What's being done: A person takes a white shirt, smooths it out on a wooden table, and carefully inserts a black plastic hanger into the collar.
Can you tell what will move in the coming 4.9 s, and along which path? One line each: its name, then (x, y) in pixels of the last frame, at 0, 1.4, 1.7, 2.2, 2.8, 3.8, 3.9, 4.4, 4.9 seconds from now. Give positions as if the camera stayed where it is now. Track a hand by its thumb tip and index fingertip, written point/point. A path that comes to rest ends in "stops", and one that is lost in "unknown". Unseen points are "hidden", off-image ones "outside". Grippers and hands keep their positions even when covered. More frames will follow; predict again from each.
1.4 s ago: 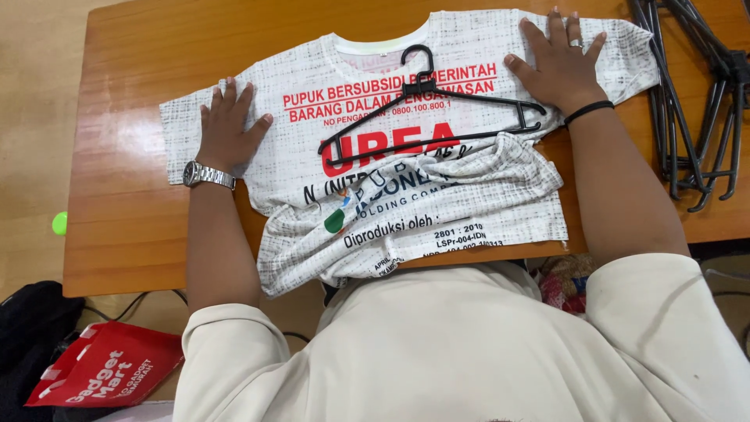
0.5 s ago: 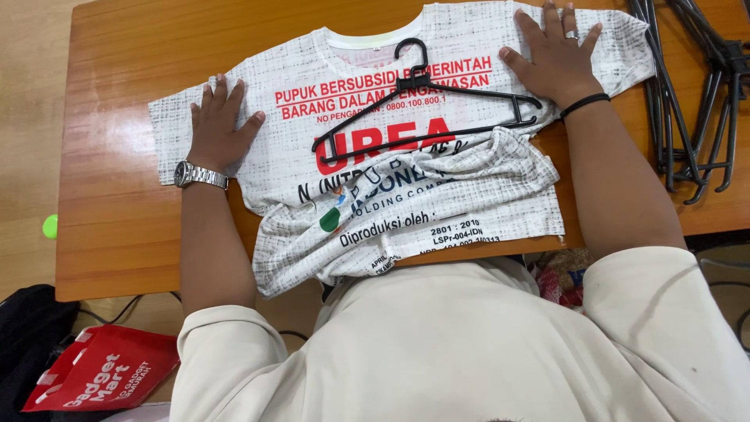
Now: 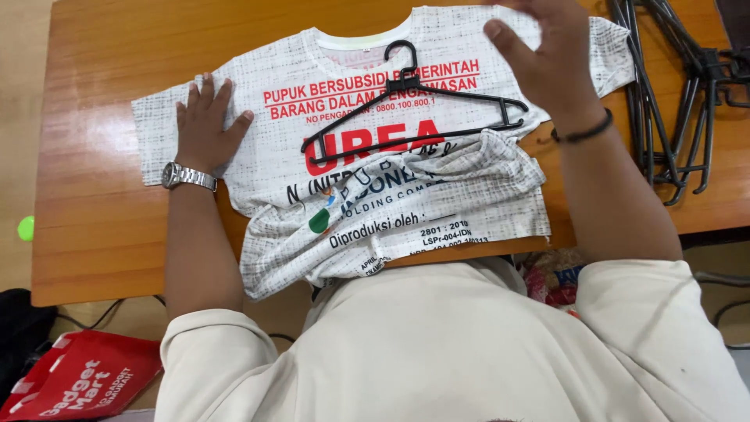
left hand: (250, 114)/(229, 82) (204, 83)/(180, 57) (211, 97)/(186, 82) (253, 104)/(227, 72) (202, 93)/(172, 78) (242, 111)/(220, 81) (237, 109)/(216, 83) (194, 112)/(161, 98) (248, 108)/(228, 78)
right hand: (485, 31)/(489, 1) (469, 70)/(475, 35) (467, 76)/(474, 39) (463, 74)/(470, 38) (464, 75)/(471, 39) (464, 81)/(468, 44) (464, 82)/(468, 45) stops

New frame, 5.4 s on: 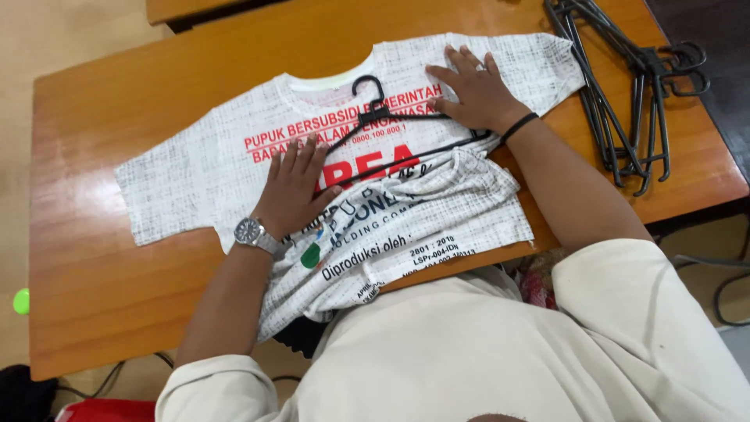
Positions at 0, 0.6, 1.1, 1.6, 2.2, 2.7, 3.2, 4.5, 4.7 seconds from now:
black plastic hanger: (382, 138) (382, 138) (383, 126) (368, 107) (382, 107) (391, 44) (358, 50) (349, 75) (349, 75)
left hand: (336, 188)/(323, 145) (313, 178)/(299, 142) (333, 184)/(319, 145) (314, 162)/(292, 121) (318, 175)/(274, 125) (291, 105)/(299, 90) (295, 106)/(296, 102) (306, 115)/(272, 78) (306, 115)/(271, 79)
right hand: (432, 104)/(432, 69) (432, 109)/(432, 76) (419, 116)/(420, 94) (440, 81)/(446, 83) (458, 82)/(469, 85) (447, 25)/(444, 36) (434, 29)/(436, 34) (420, 60)/(425, 46) (434, 69)/(446, 49)

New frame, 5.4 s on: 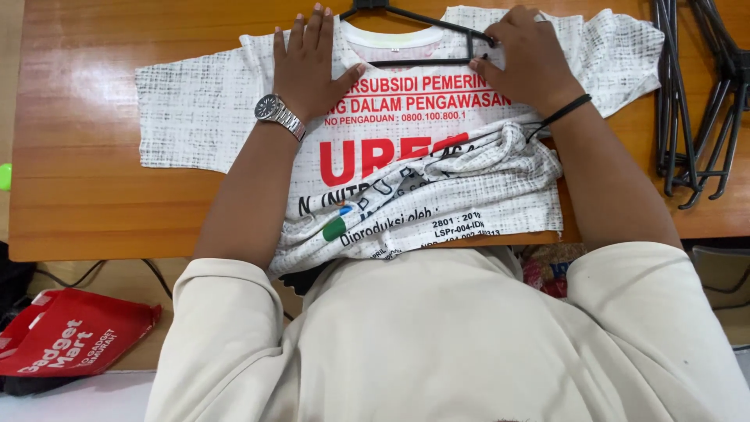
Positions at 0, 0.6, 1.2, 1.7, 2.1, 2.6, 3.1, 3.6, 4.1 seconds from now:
black plastic hanger: (373, 34) (372, 35) (367, 52) (370, 54) (364, 60) (364, 74) (356, 80) (350, 80) (339, 56)
left hand: (362, 66)/(328, 14) (322, 39)/(307, 12) (344, 49)/(334, 34) (351, 41)/(336, 43) (345, 57)/(334, 10) (351, 66)/(348, 18) (350, 56)/(347, 24) (351, 48)/(344, 23) (309, 27)/(311, 10)
right hand: (476, 61)/(488, 33) (478, 64)/(488, 33) (475, 66)/(484, 45) (492, 58)/(495, 50) (487, 73)/(488, 65) (452, 51)/(443, 36) (460, 69)/(447, 52) (461, 54)/(458, 41) (478, 65)/(456, 33)

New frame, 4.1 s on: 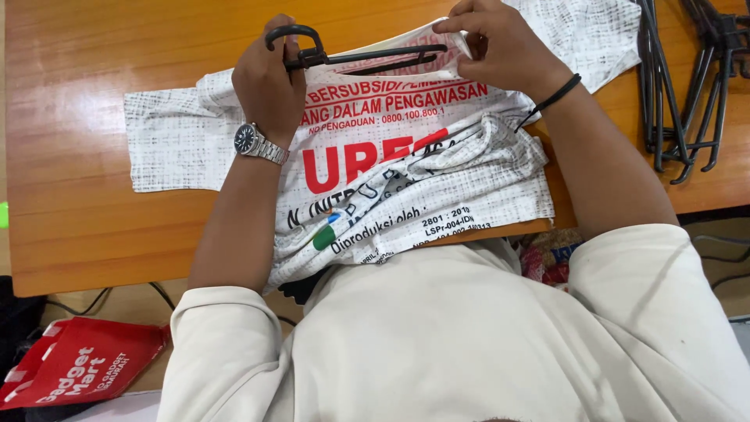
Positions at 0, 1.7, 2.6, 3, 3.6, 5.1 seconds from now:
black plastic hanger: (322, 64) (384, 41) (373, 22) (367, 13) stops
left hand: (289, 37)/(291, 20) (363, 7)/(358, 4) unknown
right hand: (463, 63)/(438, 33) (450, 56)/(453, 22) (568, 23)/(600, 15) unknown

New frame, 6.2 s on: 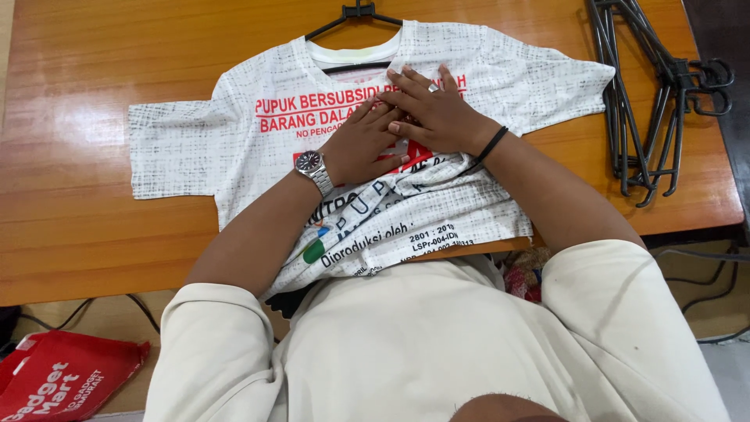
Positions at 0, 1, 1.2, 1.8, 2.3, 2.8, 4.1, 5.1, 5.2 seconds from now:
left hand: (405, 156)/(401, 134) (325, 81)/(306, 42) (326, 81)/(307, 42) (327, 80)/(308, 40) (379, 107)/(354, 56) (383, 115)/(372, 67) (379, 116)/(371, 83) (350, 100)/(354, 77) (351, 95)/(353, 74)
right hand: (394, 124)/(382, 96) (433, 76)/(447, 29) (435, 77)/(448, 29) (436, 78)/(450, 31) (436, 79)/(450, 31) (435, 79)/(450, 32) (434, 76)/(449, 32) (429, 76)/(452, 20) (428, 74)/(447, 20)

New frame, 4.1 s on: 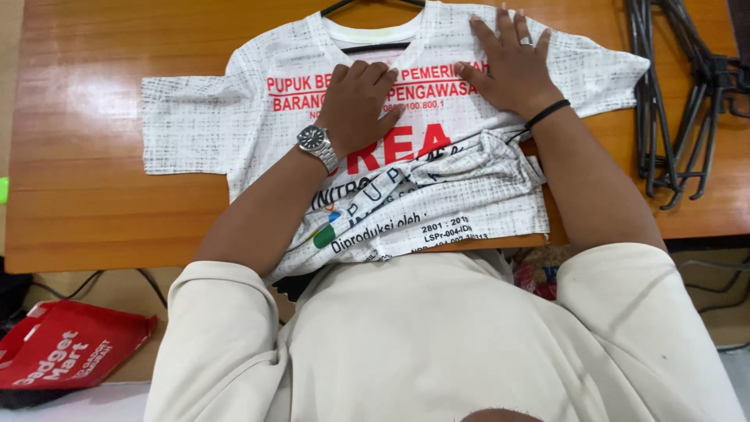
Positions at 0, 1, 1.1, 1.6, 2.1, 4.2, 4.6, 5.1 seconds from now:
left hand: (400, 107)/(393, 72) (371, 89)/(376, 66) (372, 84)/(375, 62) (254, 46)/(246, 20) (174, 84)/(173, 83) (146, 66)/(128, 44) (261, 80)/(254, 49) (276, 86)/(275, 61)
right hand: (458, 67)/(476, 21) (454, 66)/(481, 7) (453, 65)/(476, 8) (456, 67)/(475, 16) (562, 53)/(572, 49) (614, 22)/(628, 29) (516, 41)/(517, 32) (465, 65)/(461, 58)

